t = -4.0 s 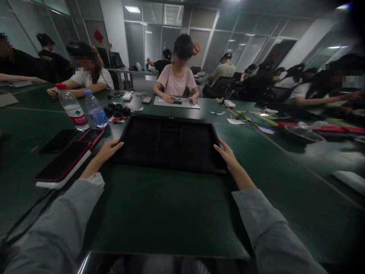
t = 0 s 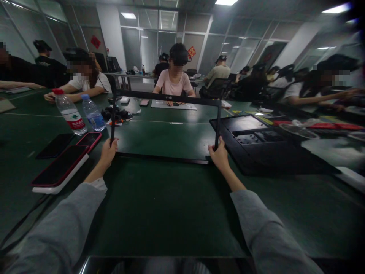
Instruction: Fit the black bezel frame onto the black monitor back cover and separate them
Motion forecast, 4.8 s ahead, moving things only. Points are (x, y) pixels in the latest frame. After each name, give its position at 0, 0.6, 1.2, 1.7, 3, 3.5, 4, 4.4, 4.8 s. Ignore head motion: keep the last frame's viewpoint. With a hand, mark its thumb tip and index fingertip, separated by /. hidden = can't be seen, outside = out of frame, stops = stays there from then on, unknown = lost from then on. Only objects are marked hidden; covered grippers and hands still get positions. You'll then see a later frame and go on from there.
black bezel frame: (167, 128) (162, 141) (162, 144) (163, 142) (162, 107) (164, 108) (167, 128) (162, 138) (161, 143)
black monitor back cover: (259, 142) (259, 142) (259, 142) (259, 142) (251, 140) (201, 134) (161, 144) stops
left hand: (128, 139)/(130, 140) (128, 149)/(127, 150) (129, 150)/(127, 147) (144, 153)/(140, 146) (138, 143)/(133, 144) (138, 144)/(133, 144) (143, 151)/(137, 148) (142, 167)/(134, 163) (139, 169)/(135, 166)
right hand: (220, 147)/(228, 139) (217, 149)/(216, 146) (217, 152)/(218, 144) (219, 150)/(219, 142) (263, 156)/(289, 159) (228, 149)/(241, 138) (246, 135)/(229, 137) (221, 148)/(222, 138) (220, 151)/(220, 142)

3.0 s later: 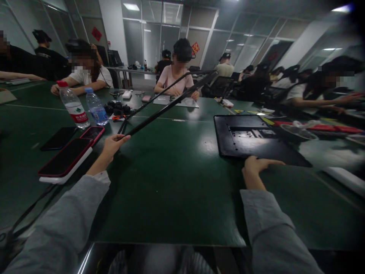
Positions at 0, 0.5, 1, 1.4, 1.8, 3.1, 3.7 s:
black bezel frame: (167, 103) (169, 103) (171, 123) (166, 133) (164, 138) stops
black monitor back cover: (254, 139) (204, 131) (165, 139) stops
left hand: (142, 137)/(136, 138) (143, 139)/(137, 138) (147, 146)/(140, 142) (145, 161)/(138, 157) (143, 163)/(138, 160) unknown
right hand: (264, 154)/(289, 158) (230, 147)/(243, 136) (249, 133)/(231, 135) (223, 145)/(224, 136) (222, 149)/(222, 140) (217, 145)/(219, 139) (218, 146)/(219, 139)

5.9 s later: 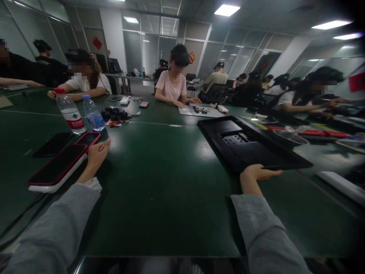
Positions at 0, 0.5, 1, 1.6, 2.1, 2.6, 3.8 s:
black bezel frame: hidden hidden (242, 122) (175, 129) (162, 131) (160, 145) (161, 145)

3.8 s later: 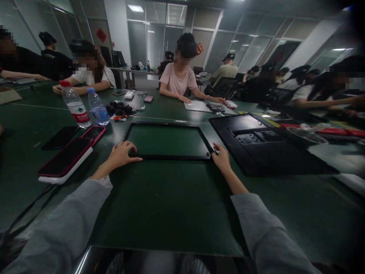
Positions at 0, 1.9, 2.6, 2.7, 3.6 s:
black bezel frame: (167, 140) (171, 109) (178, 127) (177, 129) (175, 134)
black monitor back cover: (259, 142) hidden (175, 136) stops
left hand: (151, 158)/(146, 153) (145, 142)/(137, 141) (153, 149)/(147, 145) (153, 151)/(148, 146) (145, 140)/(141, 133)

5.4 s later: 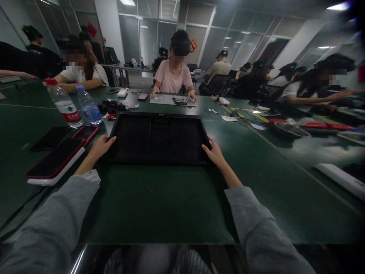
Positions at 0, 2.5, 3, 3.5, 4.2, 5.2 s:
black bezel frame: (160, 139) hidden (208, 116) (163, 122) (161, 139) (158, 140)
black monitor back cover: (160, 140) (250, 138) stops
left hand: (126, 139)/(121, 142) (125, 134)/(125, 140) (125, 133)/(119, 131) (127, 133)/(127, 137) (127, 143)/(125, 142) (128, 144)/(125, 142)

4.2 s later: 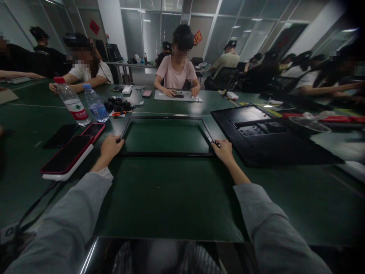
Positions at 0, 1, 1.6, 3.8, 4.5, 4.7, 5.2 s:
black bezel frame: (167, 135) (164, 137) (171, 137) (169, 98) (175, 119) (169, 127) (167, 129)
black monitor back cover: (263, 133) (263, 133) (263, 133) hidden (167, 132) stops
left hand: (134, 141)/(131, 139) (134, 141)/(132, 139) (154, 150)/(151, 141) (144, 135)/(137, 135) (147, 142)/(140, 138) (147, 145)/(140, 140) (146, 147)/(141, 143)

